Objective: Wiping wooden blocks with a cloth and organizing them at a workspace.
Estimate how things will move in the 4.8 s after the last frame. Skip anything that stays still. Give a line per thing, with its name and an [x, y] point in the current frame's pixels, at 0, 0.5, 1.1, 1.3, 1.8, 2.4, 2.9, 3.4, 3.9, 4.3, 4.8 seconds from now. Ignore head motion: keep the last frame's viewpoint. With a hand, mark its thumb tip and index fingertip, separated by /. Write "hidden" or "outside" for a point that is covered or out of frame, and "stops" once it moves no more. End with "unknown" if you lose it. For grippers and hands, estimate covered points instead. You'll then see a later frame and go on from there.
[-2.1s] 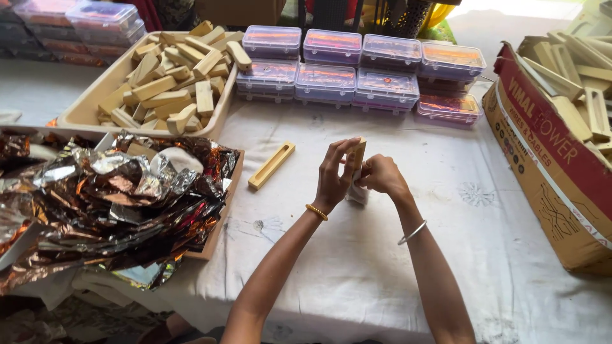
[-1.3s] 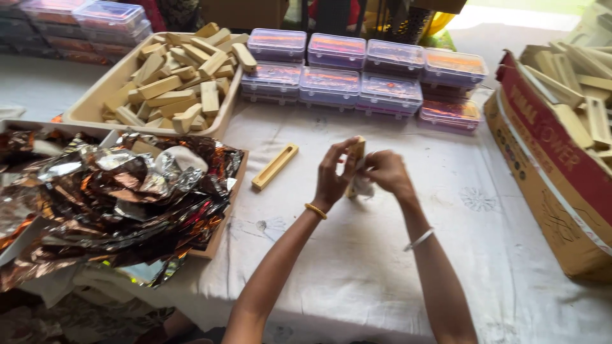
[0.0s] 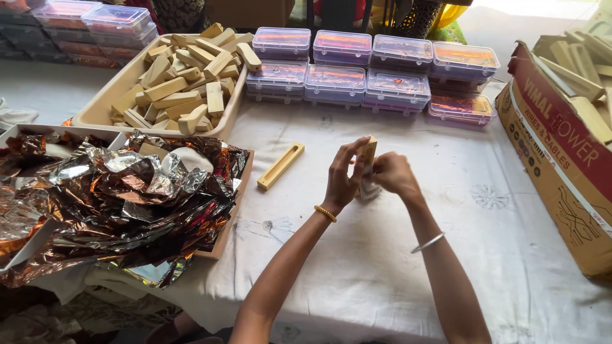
slotted wooden block: [366, 163] [364, 160] [369, 177] [371, 160] [373, 160] [359, 173] [360, 172] [365, 167] [369, 169] [370, 169] [362, 166]
small grey-white cloth: [368, 188] [375, 132] [381, 138] [382, 135] [394, 145] [363, 169] [369, 172] [375, 166] [370, 163] [380, 168] [377, 178]
left hand: [364, 157]/[366, 137] [370, 166]/[368, 152] [372, 166]/[384, 162] [367, 163]/[368, 147] [368, 162]/[368, 150] [365, 180]/[357, 162] [362, 177]/[349, 154] [360, 169]/[356, 156] [361, 167]/[354, 141] [367, 168]/[357, 138] [354, 158]/[345, 139]
right hand: [367, 181]/[367, 175] [356, 154]/[350, 145] [377, 140]/[367, 136] [381, 137]/[373, 132] [380, 139]/[375, 136] [369, 159]/[374, 150] [368, 179]/[362, 163] [380, 168]/[377, 162] [370, 166]/[370, 149] [384, 180]/[377, 167] [374, 175]/[372, 162]

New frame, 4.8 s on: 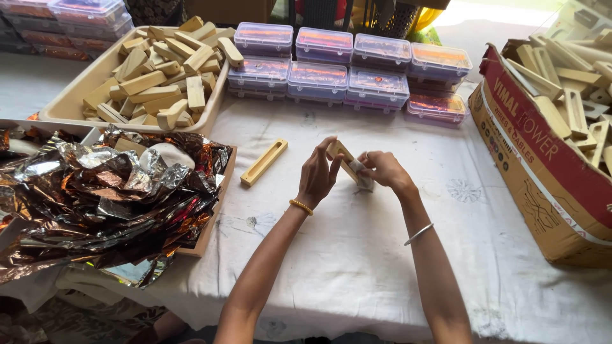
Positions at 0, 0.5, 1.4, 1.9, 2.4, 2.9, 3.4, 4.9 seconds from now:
slotted wooden block: [349, 162] [356, 164] [362, 164] [363, 161] [361, 152] [359, 153] [366, 159] [341, 164]
small grey-white cloth: [362, 175] [351, 152] [358, 158] [361, 141] [373, 117] [375, 129] [384, 138] [347, 156]
left hand: [342, 155]/[332, 136] [347, 158]/[343, 143] [352, 154]/[353, 135] [367, 166]/[357, 132] [361, 157]/[365, 171] [364, 166]/[350, 162] [373, 170]/[363, 170] [351, 171]/[348, 158]
right hand: [360, 172]/[358, 160] [356, 153]/[351, 135] [358, 156]/[357, 149] [356, 154]/[352, 135] [368, 130]/[366, 116] [374, 127]/[370, 113] [372, 139]/[369, 124] [351, 148]/[350, 141]

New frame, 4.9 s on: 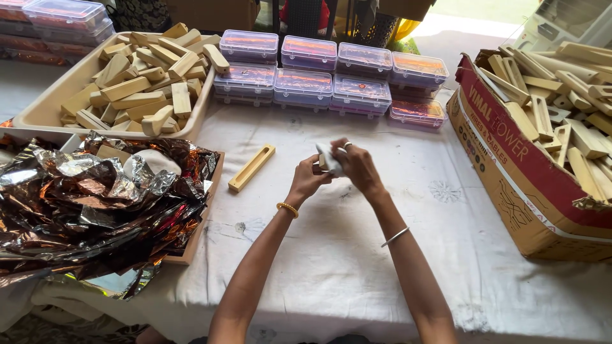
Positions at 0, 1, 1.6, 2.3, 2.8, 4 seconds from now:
slotted wooden block: [324, 166] [336, 168] [341, 166] [345, 163] [343, 161] [338, 153]
small grey-white cloth: [330, 159] [352, 190] [352, 189] [352, 178] [359, 186] [343, 151]
left hand: [334, 174]/[330, 160] [331, 161]/[320, 138] [337, 162]/[328, 138] [340, 161]/[335, 138] [336, 156]/[329, 133] [330, 161]/[330, 160]
right hand: [334, 150]/[333, 143] [352, 183]/[350, 175] [350, 180]/[351, 171] [352, 171]/[349, 164] [359, 174]/[356, 171] [350, 147]/[349, 134]

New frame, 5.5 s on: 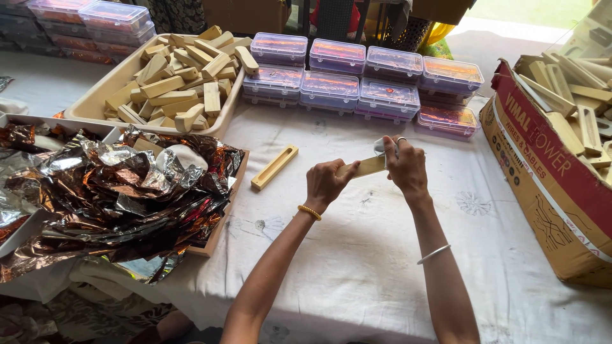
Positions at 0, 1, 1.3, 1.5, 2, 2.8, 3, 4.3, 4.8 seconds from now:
small grey-white cloth: [382, 148] [393, 139] [395, 136] [394, 137] [389, 138] [371, 174] [365, 171] [372, 177] [364, 172]
left hand: [358, 166]/[344, 178] [362, 164]/[361, 189] [364, 168]/[357, 171] [365, 169]/[357, 172] [359, 167]/[361, 165] [354, 167]/[332, 138] [357, 173]/[342, 142] [357, 171]/[354, 148] [353, 162]/[347, 140]
right hand: [385, 138]/[387, 144] [402, 127]/[398, 133] [396, 128]/[395, 132] [391, 130]/[393, 136] [386, 131]/[389, 137] [362, 160]/[362, 168] [363, 157]/[363, 151] [366, 177]/[365, 168] [360, 169]/[362, 158]

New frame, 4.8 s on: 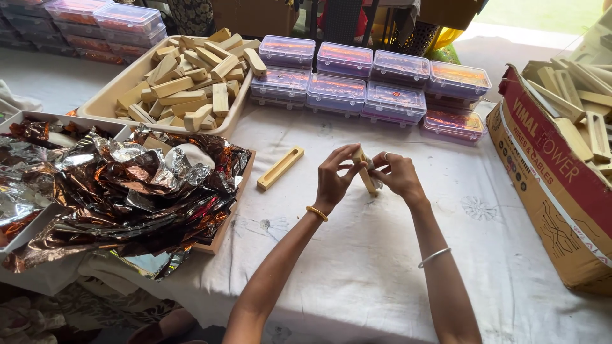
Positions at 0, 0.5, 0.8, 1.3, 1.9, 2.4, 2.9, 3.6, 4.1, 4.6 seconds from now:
small grey-white cloth: [375, 176] [371, 158] [381, 187] [373, 173] [377, 180] [383, 187] [375, 179] [376, 182] [367, 175] [370, 186]
right hand: [371, 172]/[373, 161] [370, 156]/[373, 147] [377, 181]/[378, 172] [369, 163]/[369, 154] [369, 166]/[369, 157] [370, 173]/[370, 166] [365, 164]/[373, 153] [368, 172]/[373, 163] [364, 163]/[369, 154] [368, 175]/[369, 166]

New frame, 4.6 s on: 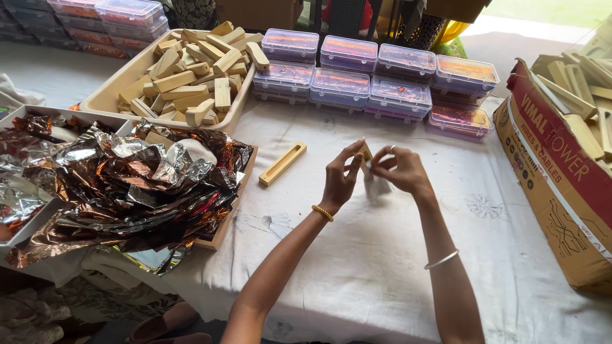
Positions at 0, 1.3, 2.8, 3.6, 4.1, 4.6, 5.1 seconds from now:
slotted wooden block: [367, 166] [359, 173] [364, 196] [389, 196] [382, 182] [365, 181] [374, 174]
small grey-white cloth: [376, 183] [377, 160] [390, 163] [420, 173] [398, 173] [373, 168] [364, 193]
left hand: [363, 156]/[363, 139] [365, 171]/[359, 159] [392, 186]/[393, 196] [394, 190]/[394, 209] [384, 185]/[370, 176] [375, 179]/[364, 153] [368, 167]/[371, 145]
right hand: [374, 171]/[375, 162] [379, 153]/[385, 138] [376, 156]/[370, 162] [426, 147]/[415, 156] [391, 167]/[399, 177] [371, 161]/[366, 164] [364, 158]/[355, 174]

